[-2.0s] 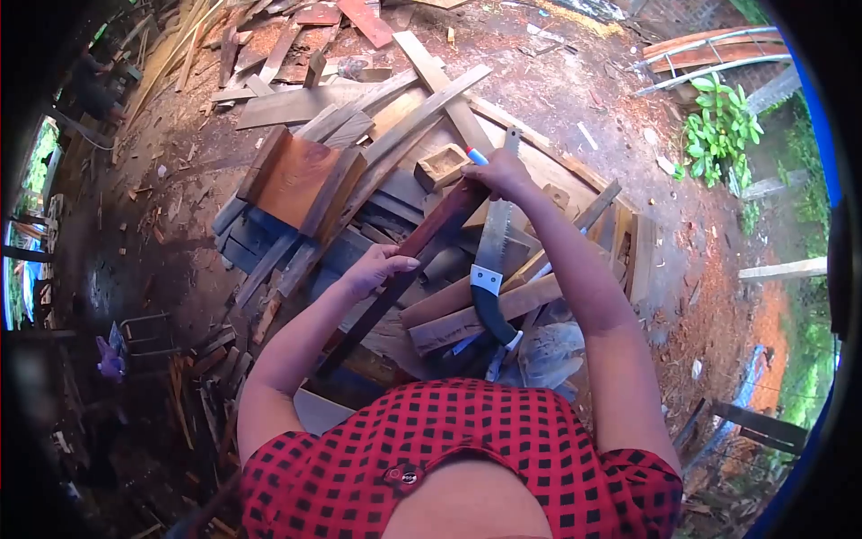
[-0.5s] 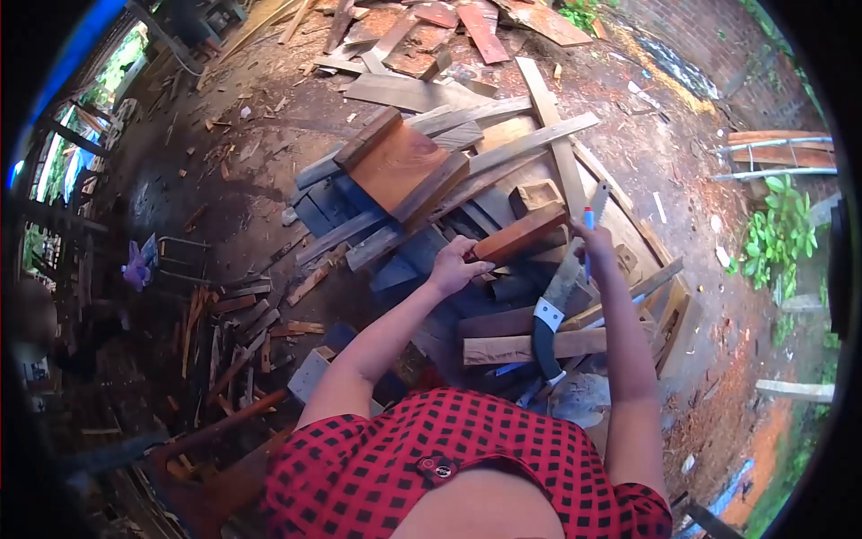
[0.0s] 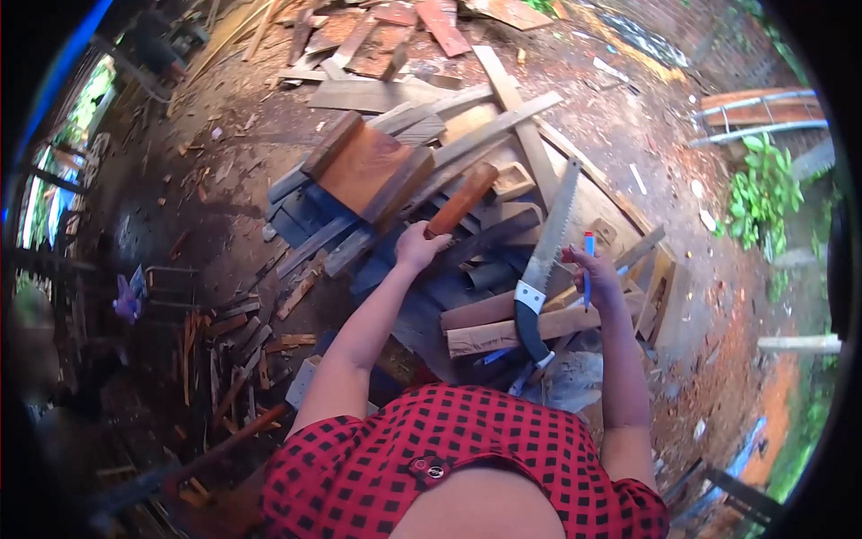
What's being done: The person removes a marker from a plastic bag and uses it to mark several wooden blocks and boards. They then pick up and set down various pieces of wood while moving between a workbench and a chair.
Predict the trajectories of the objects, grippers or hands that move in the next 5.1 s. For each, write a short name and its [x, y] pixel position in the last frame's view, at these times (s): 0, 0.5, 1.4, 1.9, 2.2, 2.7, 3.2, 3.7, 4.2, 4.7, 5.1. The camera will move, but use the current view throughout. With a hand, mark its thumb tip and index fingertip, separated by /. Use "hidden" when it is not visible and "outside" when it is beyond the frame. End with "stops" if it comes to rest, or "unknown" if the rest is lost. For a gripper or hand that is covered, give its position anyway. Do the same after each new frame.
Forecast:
blue marker with red ends: [587, 267] [612, 301] [586, 346] [586, 368] [596, 406] [639, 427] [626, 443] [625, 432] [624, 427] [609, 377] [579, 353]
left hand: [448, 239]/[434, 232] [448, 240]/[431, 229] [469, 270]/[459, 243] [468, 229]/[457, 213] [461, 227]/[451, 207] [565, 342]/[567, 332] [588, 420]/[590, 413] [590, 418]/[592, 404] [592, 409]/[593, 403] [575, 368]/[577, 362] [543, 364]/[549, 349]
right hand: [574, 247]/[567, 253] [601, 277]/[593, 280] [567, 348]/[565, 349] [567, 374]/[571, 375] [580, 405]/[580, 406] [628, 413]/[624, 416] [650, 440]/[637, 422] [648, 422]/[630, 404] [637, 417]/[619, 416] [604, 369]/[600, 370] [573, 342]/[570, 345]

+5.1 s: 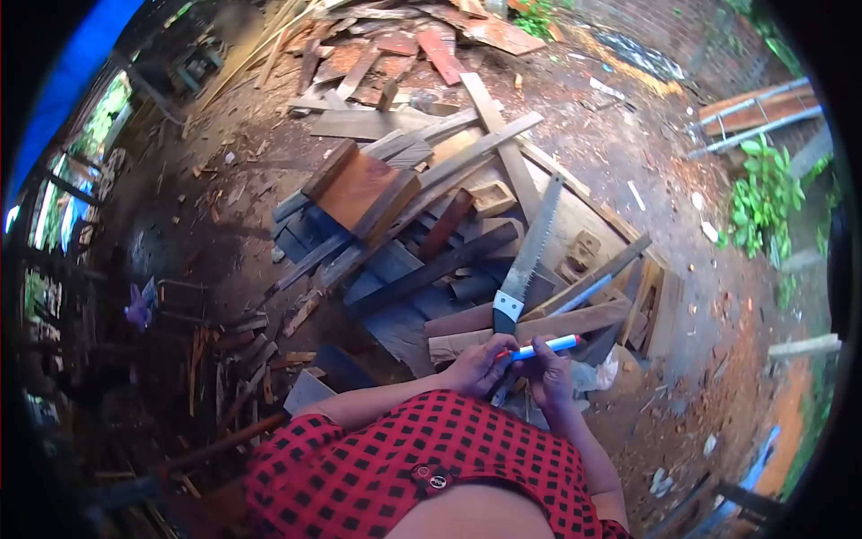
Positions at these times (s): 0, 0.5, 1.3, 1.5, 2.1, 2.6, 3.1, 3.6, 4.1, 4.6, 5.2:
blue marker with red ends: [541, 349] [568, 339] [537, 339] [541, 336] [564, 347] [546, 353] [549, 357] stops
left hand: [508, 361]/[514, 347] [481, 351]/[479, 325] [486, 371]/[478, 371] [486, 372]/[478, 372] [476, 370]/[474, 357] [579, 443]/[593, 427] [550, 439]/[573, 422] [500, 385]/[522, 357] [517, 432]/[552, 419] [533, 534]/[554, 529] outside
right hand: [538, 341]/[536, 343] [552, 329]/[551, 323] [521, 356]/[528, 334] [526, 349]/[534, 333] [550, 352]/[562, 355] [502, 343]/[516, 337] [560, 367]/[572, 357] [609, 432]/[607, 438] [515, 532]/[503, 536] outside outside

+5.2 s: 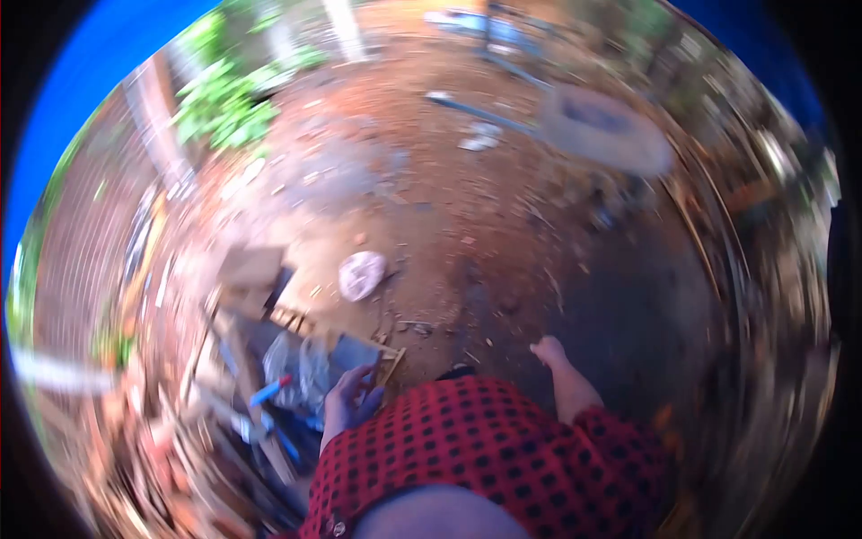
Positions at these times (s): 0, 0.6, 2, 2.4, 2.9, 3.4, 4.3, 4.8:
short reddish-brown wooden block: [230, 461] [230, 461] [208, 465] [210, 462] [207, 455] [220, 449] stops
left hand: [380, 389]/[369, 368] [245, 478]/[235, 477] [212, 478]/[213, 470] [208, 477]/[212, 463] [205, 471]/[210, 458] [233, 464]/[220, 466] stops
right hand: [531, 347]/[539, 345] [341, 361]/[331, 347] [271, 402]/[258, 392] [279, 400]/[267, 391] [277, 403]/[265, 394] [281, 400]/[269, 390] [292, 402]/[281, 391] [290, 404]/[277, 394]

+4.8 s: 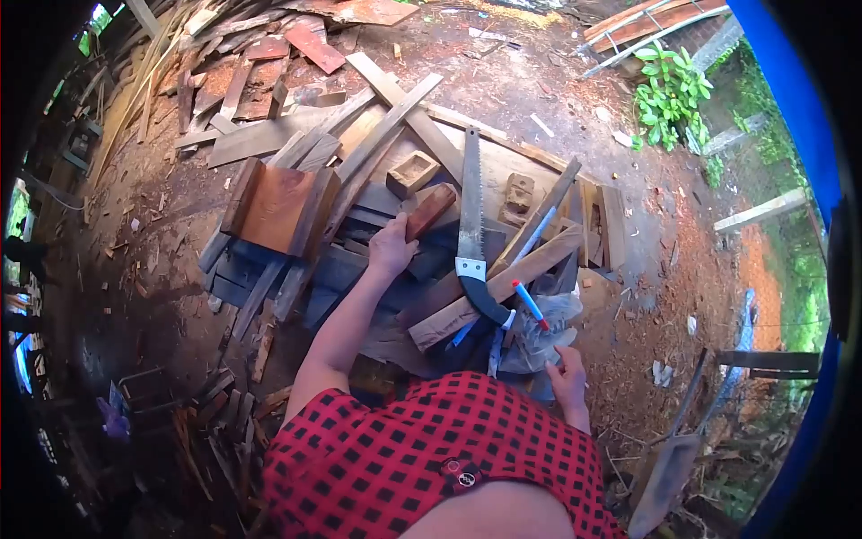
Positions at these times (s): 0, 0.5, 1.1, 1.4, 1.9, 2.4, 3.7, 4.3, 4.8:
blue marker with red ends: [531, 305] [531, 305] [531, 305] [531, 305] [531, 305] [530, 302] [555, 320] [625, 295] [626, 276]
short reddish-brown wooden block: [426, 212] [409, 227] [413, 227] [413, 227] [418, 226] [428, 233] [435, 232] [447, 220] [447, 220]
left hand: [415, 243]/[404, 222] [391, 269]/[374, 245] [394, 266]/[380, 250] [395, 265]/[381, 249] [396, 265]/[382, 248] [392, 275]/[378, 250] [399, 265]/[382, 249] [386, 287]/[361, 265] [332, 341]/[308, 329]
right hand: [549, 365]/[557, 347] [542, 358]/[548, 339] [541, 363]/[547, 344] [540, 360]/[547, 341] [539, 356]/[548, 336] [537, 331]/[546, 307] [558, 340]/[560, 337] [611, 296]/[612, 301] [620, 268]/[617, 273]

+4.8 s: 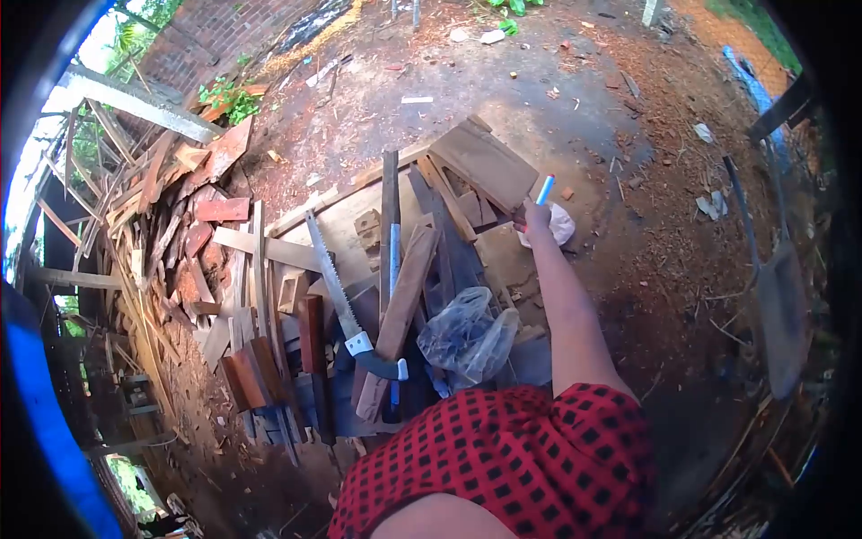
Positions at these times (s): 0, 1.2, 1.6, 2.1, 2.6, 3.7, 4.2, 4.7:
blue marker with red ends: [543, 194] [512, 166] [471, 243] [423, 349] [398, 418] [395, 433] [396, 414] [388, 409]
wide notched wooden board: [485, 164] [453, 137] [361, 238] [346, 372] [320, 425] [312, 431] [311, 422] [313, 419]
left hand: [321, 445]/[306, 445] [331, 459]/[324, 455] [282, 355]/[264, 318] [259, 395]/[264, 376] [239, 460]/[253, 429] [226, 472]/[243, 464] [224, 466]/[242, 462] [228, 459]/[248, 457]
right hand: [523, 197]/[528, 203] [489, 182]/[490, 175] [453, 288]/[440, 261] [421, 383]/[405, 370] [388, 413]/[358, 405] [371, 412]/[349, 416] [372, 396]/[350, 399] [365, 394]/[338, 393]

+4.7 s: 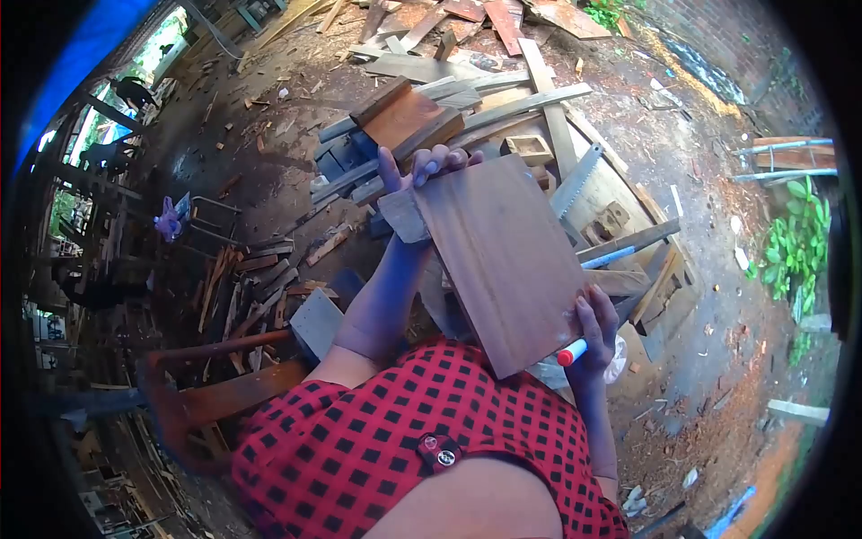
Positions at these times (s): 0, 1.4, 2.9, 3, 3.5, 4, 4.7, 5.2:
blue marker with red ends: [574, 352] [605, 323] [650, 373] [648, 377] [680, 372] [659, 342] [649, 329] [640, 333]
wide notched wooden board: [502, 260] [516, 269] [608, 294] [607, 294] [691, 317] [679, 299] stops
left hand: [380, 150]/[415, 187] [426, 165]/[440, 199] [572, 176]/[594, 217] [570, 175]/[588, 210] [416, 191]/[448, 207] [379, 229]/[407, 242] [404, 248]/[418, 262] [404, 255]/[420, 268]
right hand: [568, 317]/[580, 299] [573, 325]/[603, 300] [628, 366]/[627, 359] [629, 369]/[626, 362] [677, 355]/[675, 352] [663, 322]/[659, 322] [637, 318]/[633, 324] [623, 324]/[619, 334]

